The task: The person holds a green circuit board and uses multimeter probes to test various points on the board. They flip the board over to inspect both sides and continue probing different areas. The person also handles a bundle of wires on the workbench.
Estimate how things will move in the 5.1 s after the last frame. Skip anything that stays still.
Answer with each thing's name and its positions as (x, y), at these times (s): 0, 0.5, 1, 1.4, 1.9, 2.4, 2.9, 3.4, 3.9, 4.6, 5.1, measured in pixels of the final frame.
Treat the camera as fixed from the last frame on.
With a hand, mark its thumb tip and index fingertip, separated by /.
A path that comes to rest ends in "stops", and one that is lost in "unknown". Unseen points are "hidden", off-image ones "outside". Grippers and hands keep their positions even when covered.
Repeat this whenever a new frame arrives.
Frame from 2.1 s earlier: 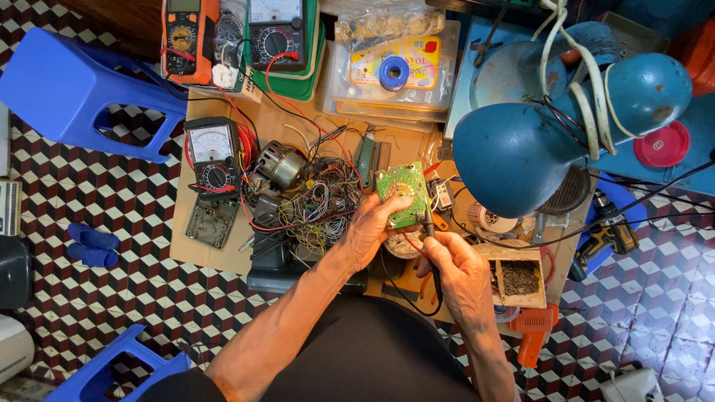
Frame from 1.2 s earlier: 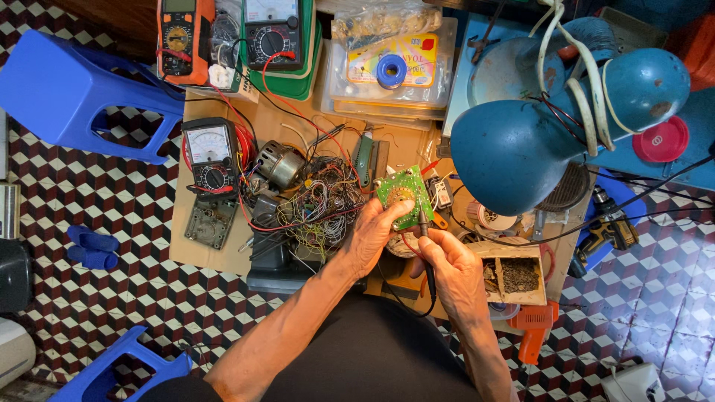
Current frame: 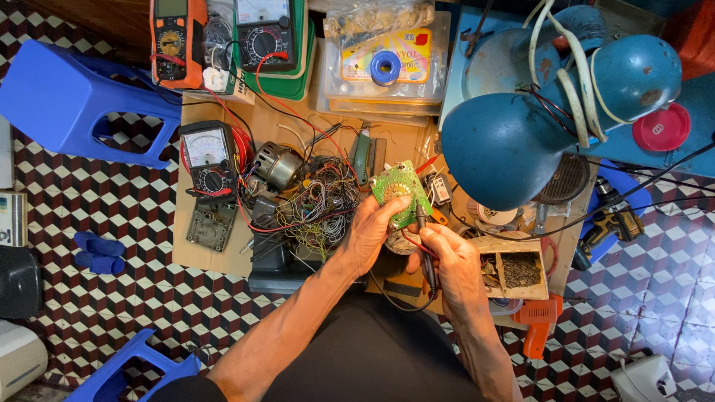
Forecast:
green circuit board: (401, 194) (403, 195) (404, 195) (408, 196) (410, 197) (413, 195) (410, 197) (397, 189) (389, 184) (356, 221) (355, 217)
black multimeter probe: (423, 234) (425, 234) (424, 234) (425, 237) (425, 235) (427, 239) (423, 237) (408, 236) (395, 238) (354, 270) (356, 270)
red multimeter probe: (435, 274) (435, 279) (434, 283) (440, 293) hidden hidden hidden (460, 315) (480, 299) (442, 246) (440, 235)
left hand: (404, 200)/(410, 196) (405, 200)/(411, 196) (405, 198)/(410, 196) (420, 204)/(422, 200) (421, 204)/(421, 200) (431, 213)/(430, 203) (424, 211)/(422, 202) (410, 201)/(414, 196) (398, 200)/(400, 192) (345, 238)/(357, 221) (344, 235)/(356, 221)
right hand: (428, 230)/(409, 228) (429, 231)/(410, 233) (425, 232)/(409, 234) (426, 234)/(413, 236) (421, 238)/(416, 237) (423, 238)/(418, 237) (419, 240)/(416, 236) (461, 269)/(448, 256) (471, 313)/(473, 309) (438, 245)/(437, 226) (416, 226)/(424, 214)

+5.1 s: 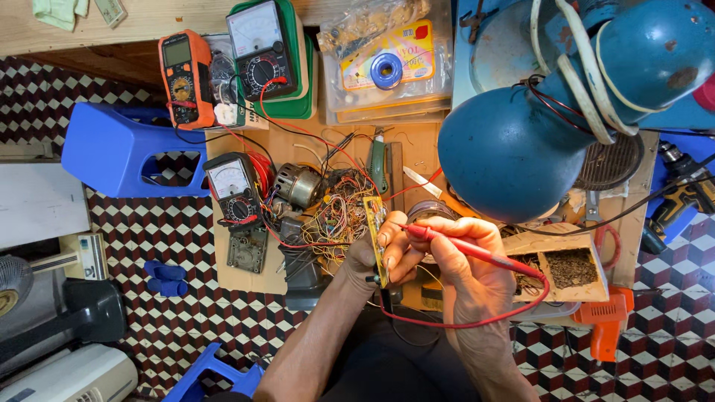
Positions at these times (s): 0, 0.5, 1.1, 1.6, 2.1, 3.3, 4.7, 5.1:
green circuit board: (377, 239) (375, 243) (379, 245) (384, 241) (390, 234) (388, 231) (363, 236) (367, 232)
black multimeter probe: (385, 297) (384, 301) (381, 299) (386, 296) (382, 290) (379, 287) (367, 293) (362, 292)
red multimeter probe: (474, 250) (466, 263) (466, 258) (473, 251) (460, 234) (460, 231) (444, 237) (437, 232)
left hand: (367, 260)/(379, 242) (369, 263)/(377, 246) (368, 264)/(381, 246) (383, 262)/(399, 241) (376, 255)/(397, 256) (379, 250)/(399, 234) (358, 256)/(372, 237) (354, 254)/(378, 228)
right hand: (444, 244)/(452, 228) (430, 258)/(444, 242) (433, 257)/(444, 240) (450, 250)/(457, 234) (449, 234)/(457, 217) (442, 228)/(452, 217) (417, 235)/(426, 223) (412, 231)/(422, 219)

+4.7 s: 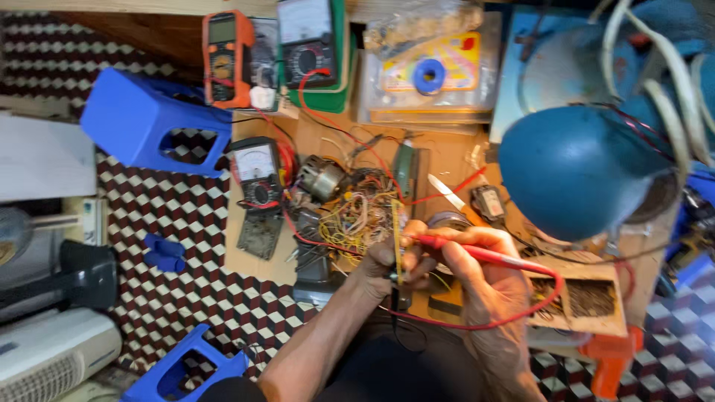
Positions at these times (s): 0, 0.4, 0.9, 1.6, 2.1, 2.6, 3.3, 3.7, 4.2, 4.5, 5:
green circuit board: (397, 241) (400, 238) (404, 238) (428, 219) (450, 233) (441, 235) (436, 236) (433, 236) (434, 239) (435, 240) (441, 227)
black multimeter probe: (394, 298) (385, 297) (388, 295) (438, 282) (467, 285) (486, 293) (467, 297) (465, 291) (465, 288) (467, 289) (465, 309)
red multimeter probe: (484, 255) (477, 249) (484, 251) (485, 326) hidden hidden (447, 346) (443, 344) (443, 343) (444, 346) (429, 336)
left hand: (390, 260)/(405, 243) (385, 258)/(412, 235) (393, 255)/(411, 247) (439, 237)/(442, 229) (455, 240)/(466, 237) (451, 244)/(458, 238) (441, 245)/(452, 245) (437, 243)/(441, 252) (438, 248)/(444, 253) (438, 249)/(446, 252) (447, 234)/(453, 230)
right hand: (457, 249)/(467, 238) (452, 244)/(463, 233) (460, 243)/(469, 232) (467, 294)/(470, 283) (455, 305)/(458, 290) (476, 313)/(495, 275) (471, 302)/(460, 272) (469, 298)/(458, 274) (469, 301)/(464, 273) (472, 301)/(461, 275) (468, 287)/(452, 268)

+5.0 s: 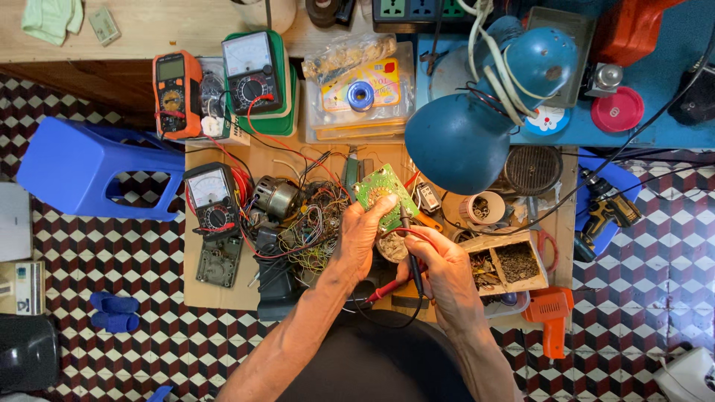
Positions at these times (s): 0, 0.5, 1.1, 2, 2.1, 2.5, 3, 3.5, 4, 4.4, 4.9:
green circuit board: (385, 197) (382, 184) (402, 194) (402, 202) (403, 202) (407, 203) (420, 236) (436, 245) (443, 246) (441, 249) (435, 258)
black multimeter probe: (411, 252) (396, 230) (409, 241) (409, 241) (409, 241) (409, 241) hidden hidden hidden hidden hidden
left hand: (391, 200)/(396, 199) (389, 188)/(391, 180) (409, 197)/(410, 185) (409, 207)/(414, 196) (409, 209)/(414, 197) (414, 210)/(417, 198) (406, 227)/(417, 207) (420, 240)/(434, 215) (429, 245)/(443, 222) (424, 249)/(438, 224) (431, 256)/(441, 233)
right hand: (413, 238)/(400, 229) (403, 250)/(403, 233) (429, 200)/(422, 196) (425, 210)/(420, 206) (425, 212)/(421, 206) (432, 215)/(431, 206) (433, 248)/(452, 230) (453, 255)/(467, 237) (465, 255)/(471, 236) (454, 260)/(467, 237) (447, 260)/(457, 240)

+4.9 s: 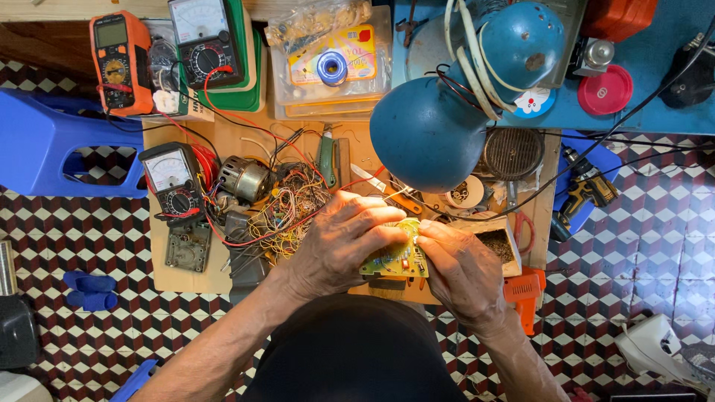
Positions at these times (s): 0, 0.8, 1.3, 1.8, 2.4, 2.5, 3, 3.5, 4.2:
green circuit board: (400, 252) (394, 252) (371, 215) (365, 205) (368, 209) (367, 209) stops
left hand: (397, 250)/(405, 229) (397, 251)/(400, 235) (386, 220)/(378, 211) (373, 201)/(377, 197) (370, 205)/(376, 197) (372, 206)/(378, 201) (367, 205)/(375, 199) (368, 207)/(373, 199) (365, 213)/(376, 206)
right hand: (414, 252)/(422, 234) (411, 254)/(418, 238) (449, 227)/(461, 208) (443, 227)/(452, 208) (401, 230)/(406, 205) (398, 233)/(403, 209) (395, 233)/(400, 210) (388, 237)/(399, 213) (398, 230)/(401, 211)

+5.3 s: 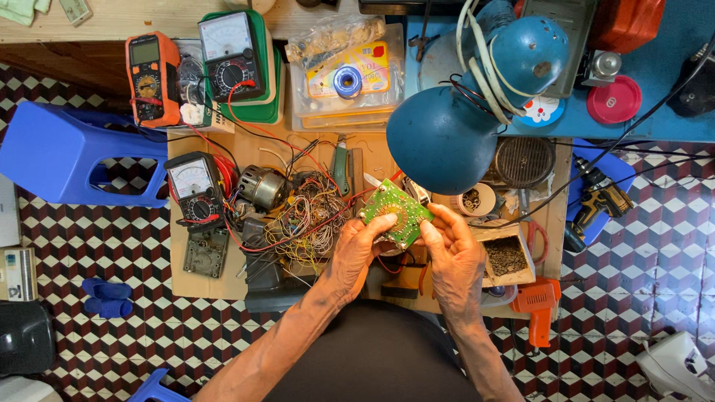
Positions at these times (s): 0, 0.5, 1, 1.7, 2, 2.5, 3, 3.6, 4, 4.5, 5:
green circuit board: (394, 214) (397, 214) (395, 214) (395, 219) (395, 219) (394, 226) (392, 227) (314, 211) (307, 217) (376, 239) (358, 238)
black multimeter probe: hidden hidden hidden hidden hidden hidden hidden (381, 235) (344, 244) hidden hidden
left hand: (389, 218)/(401, 213) (390, 220)/(399, 212) (388, 220)/(397, 215) (385, 219)/(395, 210) (383, 212)/(393, 207) (382, 215)/(392, 213) (382, 219)/(388, 215) (299, 206)/(306, 200) (292, 215)/(298, 204) (372, 232)/(374, 222) (332, 254)/(336, 235)
right hand: (427, 224)/(430, 204) (428, 223)/(432, 200) (425, 215)/(430, 193) (422, 218)/(430, 195) (422, 217)/(429, 194) (419, 221)/(429, 197) (417, 225)/(425, 205) (386, 253)/(397, 237) (348, 262)/(350, 254) (382, 318)/(392, 303) (391, 323)/(401, 313)

